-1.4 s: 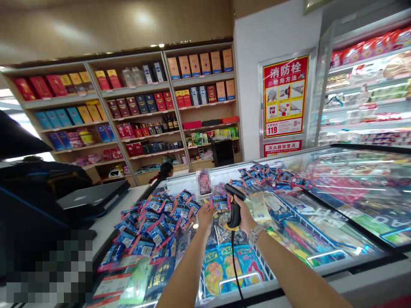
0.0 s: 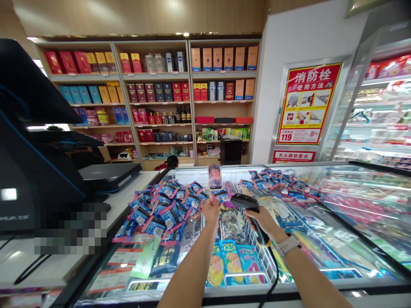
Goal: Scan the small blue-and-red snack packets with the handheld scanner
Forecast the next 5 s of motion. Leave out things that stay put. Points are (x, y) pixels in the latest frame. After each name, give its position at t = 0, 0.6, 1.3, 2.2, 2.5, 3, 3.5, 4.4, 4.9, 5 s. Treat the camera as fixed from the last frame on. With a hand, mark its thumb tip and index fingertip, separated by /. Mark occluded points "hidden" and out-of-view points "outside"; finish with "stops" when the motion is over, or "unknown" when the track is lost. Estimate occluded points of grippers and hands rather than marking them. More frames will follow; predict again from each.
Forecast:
black and yellow handheld barcode scanner: (250, 209) (185, 202) (184, 203) (274, 196) (274, 197) (257, 204) (248, 212) (255, 210) stops
small blue-and-red snack packet: (222, 197) (159, 198) hidden hidden hidden hidden hidden hidden hidden hidden
small blue-and-red snack packet: hidden hidden hidden hidden (247, 182) (238, 195) (229, 195) stops
left hand: (221, 195)/(216, 205) (150, 196)/(154, 193) (155, 200)/(156, 191) (245, 176)/(248, 176) (245, 181)/(245, 181) (239, 200)/(236, 195) (231, 194)/(224, 196) unknown
right hand: (243, 212)/(248, 218) (186, 189)/(178, 189) (185, 190)/(180, 192) (276, 188)/(273, 188) (277, 187)/(272, 188) (256, 193)/(248, 193) (245, 200)/(243, 203) (246, 208)/(250, 215) (247, 209)/(252, 217) (247, 210)/(253, 218)

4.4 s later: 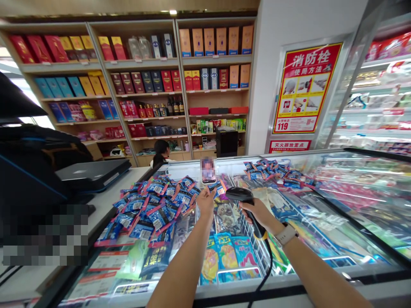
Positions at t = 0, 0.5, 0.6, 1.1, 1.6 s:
black and yellow handheld barcode scanner: (247, 204) (247, 203) (247, 203) (248, 203) (228, 200)
small blue-and-red snack packet: (220, 190) (219, 190) (219, 190) (219, 190) (205, 186)
right hand: (237, 203)/(242, 210) (239, 203)/(244, 212) (239, 205)/(245, 213) (239, 205)/(244, 212) (224, 187)/(219, 188)

